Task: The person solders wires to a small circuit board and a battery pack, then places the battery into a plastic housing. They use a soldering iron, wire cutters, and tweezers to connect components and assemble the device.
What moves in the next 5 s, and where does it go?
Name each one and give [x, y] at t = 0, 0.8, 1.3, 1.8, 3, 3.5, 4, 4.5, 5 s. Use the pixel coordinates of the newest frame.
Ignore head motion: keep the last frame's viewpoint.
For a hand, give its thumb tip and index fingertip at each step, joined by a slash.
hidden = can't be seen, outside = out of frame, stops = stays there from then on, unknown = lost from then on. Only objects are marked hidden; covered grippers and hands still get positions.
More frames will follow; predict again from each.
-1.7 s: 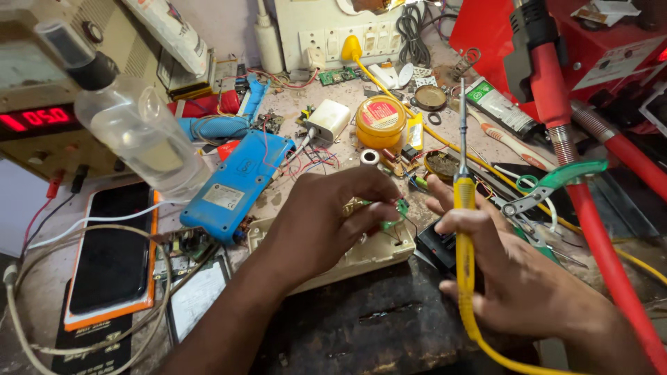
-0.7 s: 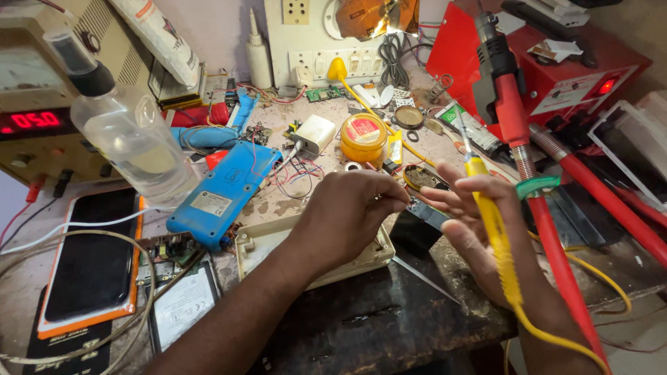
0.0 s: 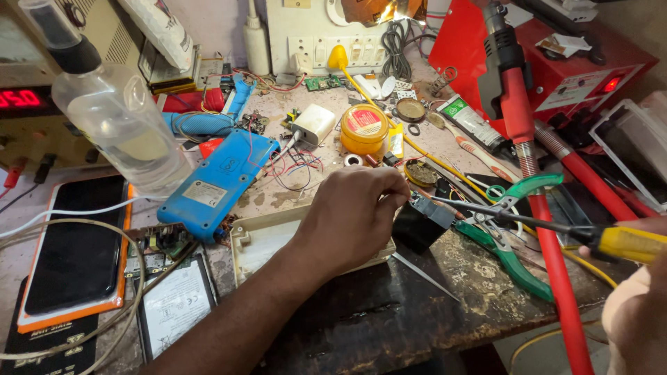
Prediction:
yellow soldering iron: [617, 242] [588, 227] [581, 220] [589, 218] [591, 209] [585, 206] [583, 209] [585, 208] [591, 206]
left hand: [402, 197]/[402, 196] [401, 198]/[402, 198] [402, 198]/[401, 198] [402, 197]/[402, 198] [407, 180]/[407, 182] stops
right hand: [650, 253]/[631, 228] [647, 245]/[611, 235] [643, 232]/[598, 235] [649, 224]/[594, 241] [647, 223]/[600, 235] [645, 221]/[594, 231] [644, 216]/[589, 232] [648, 212]/[591, 234] [652, 209]/[593, 229]

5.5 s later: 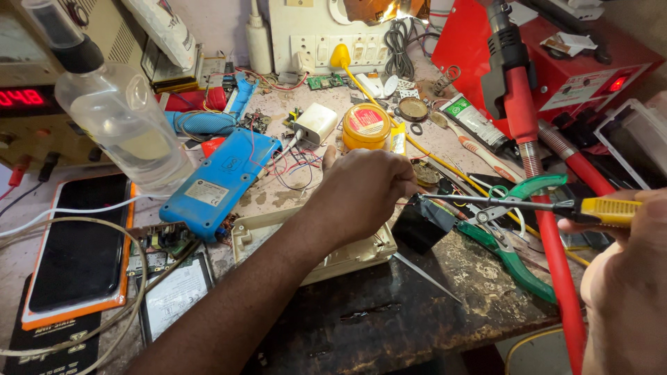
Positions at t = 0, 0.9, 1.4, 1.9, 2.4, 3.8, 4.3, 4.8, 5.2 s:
yellow soldering iron: [598, 209] [645, 190] [566, 43] [481, 77] [477, 84] stops
left hand: [409, 185]/[410, 188] [407, 187]/[408, 191] [414, 190]/[407, 190] [410, 190]/[404, 190] [401, 190]/[403, 193] [343, 201]/[344, 187] [339, 206]/[343, 189] [347, 210]/[347, 194] [294, 181]/[298, 160]
right hand: [662, 218]/[606, 226] outside/[637, 209] [571, 33]/[567, 43] [458, 83]/[491, 63] [427, 241]/[432, 209] [350, 224]/[358, 190] [346, 206]/[355, 185] [348, 207]/[354, 191] [337, 224]/[345, 209]

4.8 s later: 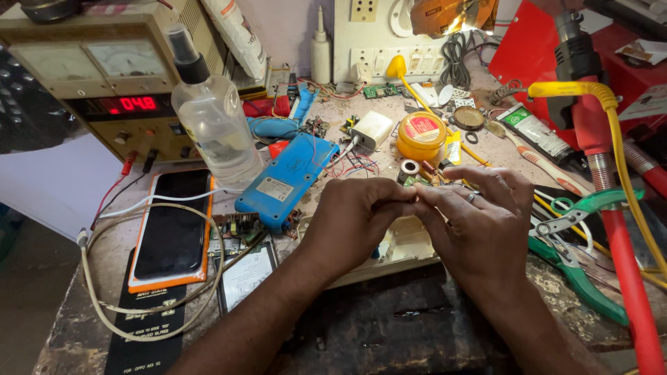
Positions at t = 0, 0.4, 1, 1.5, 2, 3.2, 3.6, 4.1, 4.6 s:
small green circuit board: [417, 198] [416, 187] [407, 194] [407, 194] [409, 196] [412, 194] [411, 192] [415, 180] [416, 184]
small blue plastic switch piece: [375, 253] [375, 253] [401, 164] [363, 162] hidden [366, 212] [369, 197] [369, 185] [377, 185]
left hand: [414, 206]/[414, 191] [368, 176]/[371, 157] [374, 182]/[383, 161] [361, 170]/[367, 158] [370, 187]/[371, 181] [364, 197]/[362, 178] [380, 215]/[374, 185] [378, 197]/[381, 175] [384, 198]/[390, 172]
right hand: [414, 203]/[421, 188] [406, 217]/[414, 203] [397, 181]/[394, 166] [385, 209]/[383, 176] [389, 204]/[389, 182] [436, 169]/[434, 159] [419, 179]/[410, 161] [456, 194]/[441, 172] [476, 258]/[467, 215]

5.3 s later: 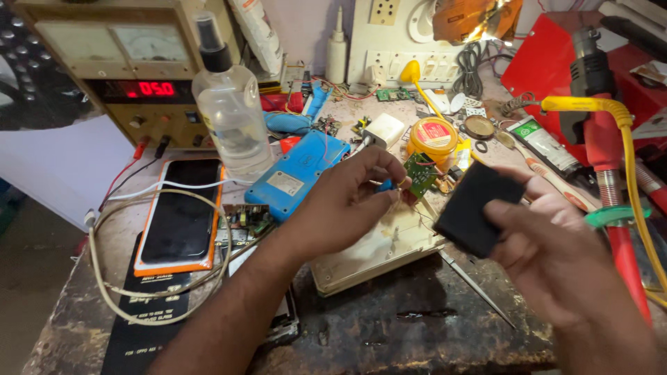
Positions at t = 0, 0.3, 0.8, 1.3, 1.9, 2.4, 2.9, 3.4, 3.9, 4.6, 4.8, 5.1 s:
small green circuit board: [420, 174] [407, 171] [402, 179] [397, 187] stops
black battery pack: [478, 209] [398, 227] [381, 201] [359, 234] [376, 233] [363, 236] [360, 243] [355, 228] [365, 238] [361, 241] stops
beige plastic housing: [376, 245] [376, 245] [376, 245] [376, 245] [382, 239] [378, 239] [379, 244] [360, 242] [369, 242] [371, 245] [370, 247] [378, 244]
left hand: [389, 199]/[400, 180] [384, 177]/[386, 178] [375, 250]/[362, 184] [364, 267]/[346, 206] [384, 268]/[352, 228] [366, 273]/[338, 234] [350, 286]/[330, 236] [349, 293]/[289, 204] [346, 300]/[291, 205] [343, 305]/[291, 214] [345, 306]/[296, 216] [348, 305]/[305, 216]
right hand: [497, 204]/[490, 174] [429, 218]/[429, 185] [443, 192]/[427, 170] [439, 231]/[436, 221] [440, 232]/[441, 222] [438, 234]/[440, 223] [436, 231]/[438, 219] [381, 249]/[361, 215] [391, 261]/[364, 222] [380, 273]/[358, 210] [377, 278]/[356, 216] [425, 201]/[400, 176]

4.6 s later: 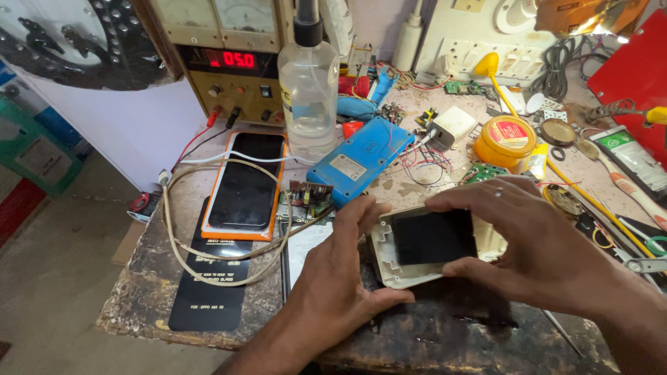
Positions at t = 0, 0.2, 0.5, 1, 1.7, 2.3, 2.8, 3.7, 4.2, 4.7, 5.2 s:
black battery pack: [434, 236] [431, 239] [430, 237] [432, 244] [496, 172] [464, 208] [426, 230] [440, 232] [446, 231] [473, 259] [485, 255]
beige plastic housing: [440, 242] [437, 244] [444, 242] [443, 255] [447, 243] [447, 243] [447, 243] [444, 244] [447, 239] [460, 247] [471, 248]
small blue plastic switch piece: hidden hidden hidden hidden [461, 256] [347, 212] [432, 320] [428, 326] stops
left hand: [409, 300]/[366, 198] [410, 301]/[370, 201] [413, 300]/[378, 203] [423, 302]/[386, 206] [433, 255]/[446, 243] [344, 231]/[348, 209] [415, 347]/[424, 320] [431, 270]/[415, 203] [456, 301]/[412, 210] [445, 295]/[429, 260] [458, 284]/[428, 229]
right hand: [451, 273]/[437, 203] [449, 278]/[436, 210] [522, 203]/[498, 172] [466, 269]/[420, 218] [519, 207]/[490, 133] [499, 237]/[442, 180] [456, 255]/[407, 204] [461, 246]/[433, 193] [492, 298]/[501, 257] [464, 311]/[497, 221] [496, 308]/[488, 222]

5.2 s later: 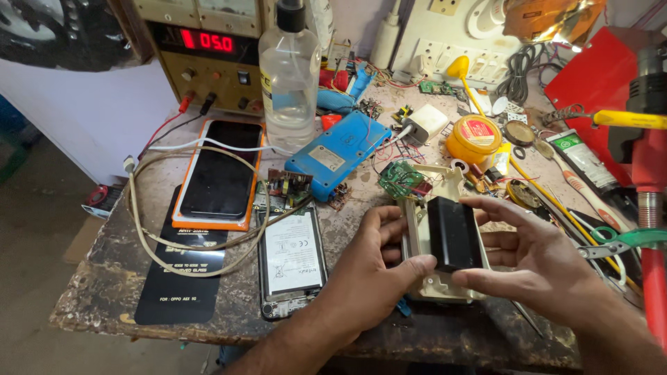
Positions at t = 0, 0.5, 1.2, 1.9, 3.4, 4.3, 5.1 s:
beige plastic housing: [440, 233] [439, 233] [436, 235] [434, 236] [445, 216] [440, 206] [440, 206]
left hand: [429, 260]/[402, 211] [421, 238]/[395, 202] [407, 200]/[389, 189] [450, 238]/[392, 187] [453, 254]/[432, 191] [450, 237]/[431, 189] [438, 220]/[437, 185]
right hand: [462, 284]/[456, 206] [467, 283]/[464, 206] [456, 287]/[449, 210] [474, 263]/[452, 211] [456, 300]/[470, 210] [443, 285]/[491, 203] [441, 285]/[481, 203]

